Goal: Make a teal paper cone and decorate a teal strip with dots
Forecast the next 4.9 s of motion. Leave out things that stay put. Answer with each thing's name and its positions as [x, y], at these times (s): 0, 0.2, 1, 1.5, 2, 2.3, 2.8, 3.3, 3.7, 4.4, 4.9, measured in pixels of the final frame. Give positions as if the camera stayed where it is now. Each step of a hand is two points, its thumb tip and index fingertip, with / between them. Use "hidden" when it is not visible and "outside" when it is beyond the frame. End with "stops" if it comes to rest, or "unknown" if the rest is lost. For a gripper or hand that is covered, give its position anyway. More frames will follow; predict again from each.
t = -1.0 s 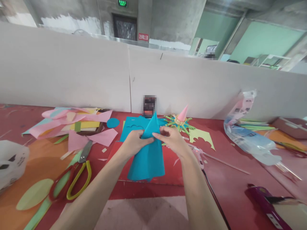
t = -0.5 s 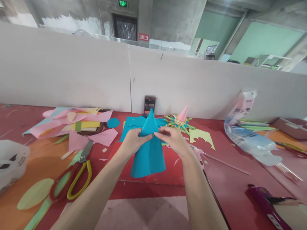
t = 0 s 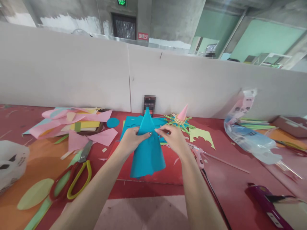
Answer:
teal paper cone: [148, 148] [147, 148] [146, 148] [148, 148] [149, 147] [150, 146] [149, 143] [151, 143] [150, 142] [150, 141] [151, 138]
left hand: [152, 133]/[149, 135] [150, 133]/[144, 136] [150, 132]/[147, 134] [153, 134]/[150, 135] [151, 134]/[149, 135] [147, 132]/[142, 136] [146, 132]/[141, 136] [146, 134]/[139, 138] [147, 136]/[136, 138] [148, 135]/[137, 138] [146, 135]/[145, 134]
right hand: [156, 130]/[157, 134] [155, 130]/[154, 133] [162, 127]/[160, 131] [154, 131]/[161, 138] [154, 134]/[163, 138] [155, 132]/[163, 137] [156, 133]/[164, 138] [157, 134]/[164, 138] [156, 134]/[155, 132] [156, 135]/[155, 136] [160, 135]/[157, 134]

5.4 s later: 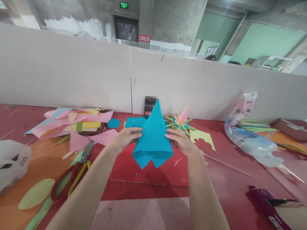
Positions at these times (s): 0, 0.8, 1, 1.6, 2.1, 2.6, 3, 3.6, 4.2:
right hand: [165, 135]/[162, 131] [174, 127]/[172, 127] [178, 125]/[177, 130] [171, 124]/[168, 124] [164, 131]/[162, 128] stops

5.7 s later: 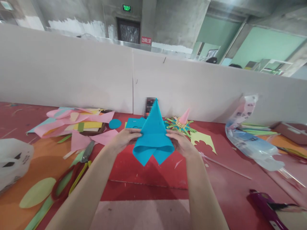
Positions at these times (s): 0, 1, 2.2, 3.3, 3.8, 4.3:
teal paper cone: [154, 135] [154, 140] [152, 140] [150, 142] [148, 144] [151, 152]
left hand: [144, 133]/[144, 131] [142, 132]/[147, 132] [145, 128]/[146, 129] [148, 132]/[147, 133] [149, 134]/[148, 136] [151, 140]/[150, 140]
right hand: [166, 134]/[164, 131] [167, 134]/[164, 134] [162, 132]/[160, 131] [158, 134]/[157, 134] [156, 136]/[156, 139] [156, 140]/[155, 143]

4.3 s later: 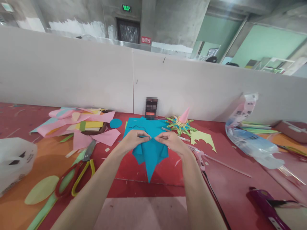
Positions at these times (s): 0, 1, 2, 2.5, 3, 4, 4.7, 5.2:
teal paper cone: [152, 150] [155, 147] [153, 140] [154, 142] [155, 143] [153, 135] [151, 136] [152, 132]
left hand: [151, 138]/[151, 139] [147, 139]/[151, 134] [147, 134]/[145, 137] [148, 137]/[146, 138] [149, 138]/[147, 140] [146, 130]/[145, 131] [149, 135]/[150, 131] [146, 131]/[145, 129]
right hand: [156, 139]/[156, 142] [164, 137]/[161, 140] [172, 123]/[167, 128] [165, 127]/[163, 129] [166, 126]/[165, 130] [162, 133]/[161, 132] [161, 133]/[159, 134] [164, 130]/[162, 127]

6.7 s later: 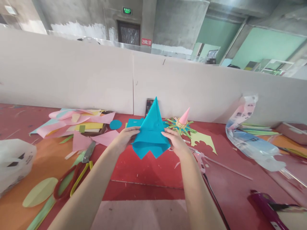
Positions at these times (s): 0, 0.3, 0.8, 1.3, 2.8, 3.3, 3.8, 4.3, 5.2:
teal paper cone: [153, 132] [152, 132] [152, 137] [152, 140] [149, 144] [152, 150] [152, 151] [151, 150] [152, 143]
left hand: [141, 131]/[143, 129] [141, 131]/[142, 128] [141, 129]/[143, 129] [144, 130]/[145, 126] [146, 132]/[145, 135] [151, 136]/[151, 139] [150, 135]/[150, 138] [151, 137]/[150, 140] [146, 130]/[143, 136]
right hand: [161, 132]/[160, 128] [162, 132]/[161, 128] [163, 133]/[160, 131] [166, 132]/[159, 126] [158, 133]/[156, 135] [155, 136]/[155, 140] [155, 136]/[154, 140] [153, 136]/[153, 139] [160, 132]/[158, 135]

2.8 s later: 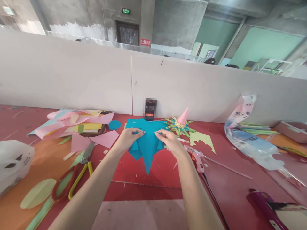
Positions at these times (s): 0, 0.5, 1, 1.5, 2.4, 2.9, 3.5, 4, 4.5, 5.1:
teal paper cone: [148, 144] [151, 151] [151, 151] [150, 150] [151, 144] [151, 141] [151, 139] [152, 135] [151, 139] [150, 140]
left hand: [145, 132]/[144, 135] [149, 136]/[149, 139] [149, 135]/[149, 138] [149, 137]/[149, 140] [145, 131]/[142, 136] [143, 129]/[138, 137] [142, 131]/[143, 132] [145, 132]/[143, 133] [149, 139]/[149, 136] [144, 137]/[147, 133]
right hand: [157, 133]/[155, 135] [153, 136]/[153, 140] [153, 136]/[153, 140] [152, 136]/[152, 139] [159, 132]/[156, 135] [161, 132]/[158, 133] [164, 129]/[158, 131] [160, 134]/[157, 132] [158, 137]/[158, 138] [159, 137]/[157, 137]

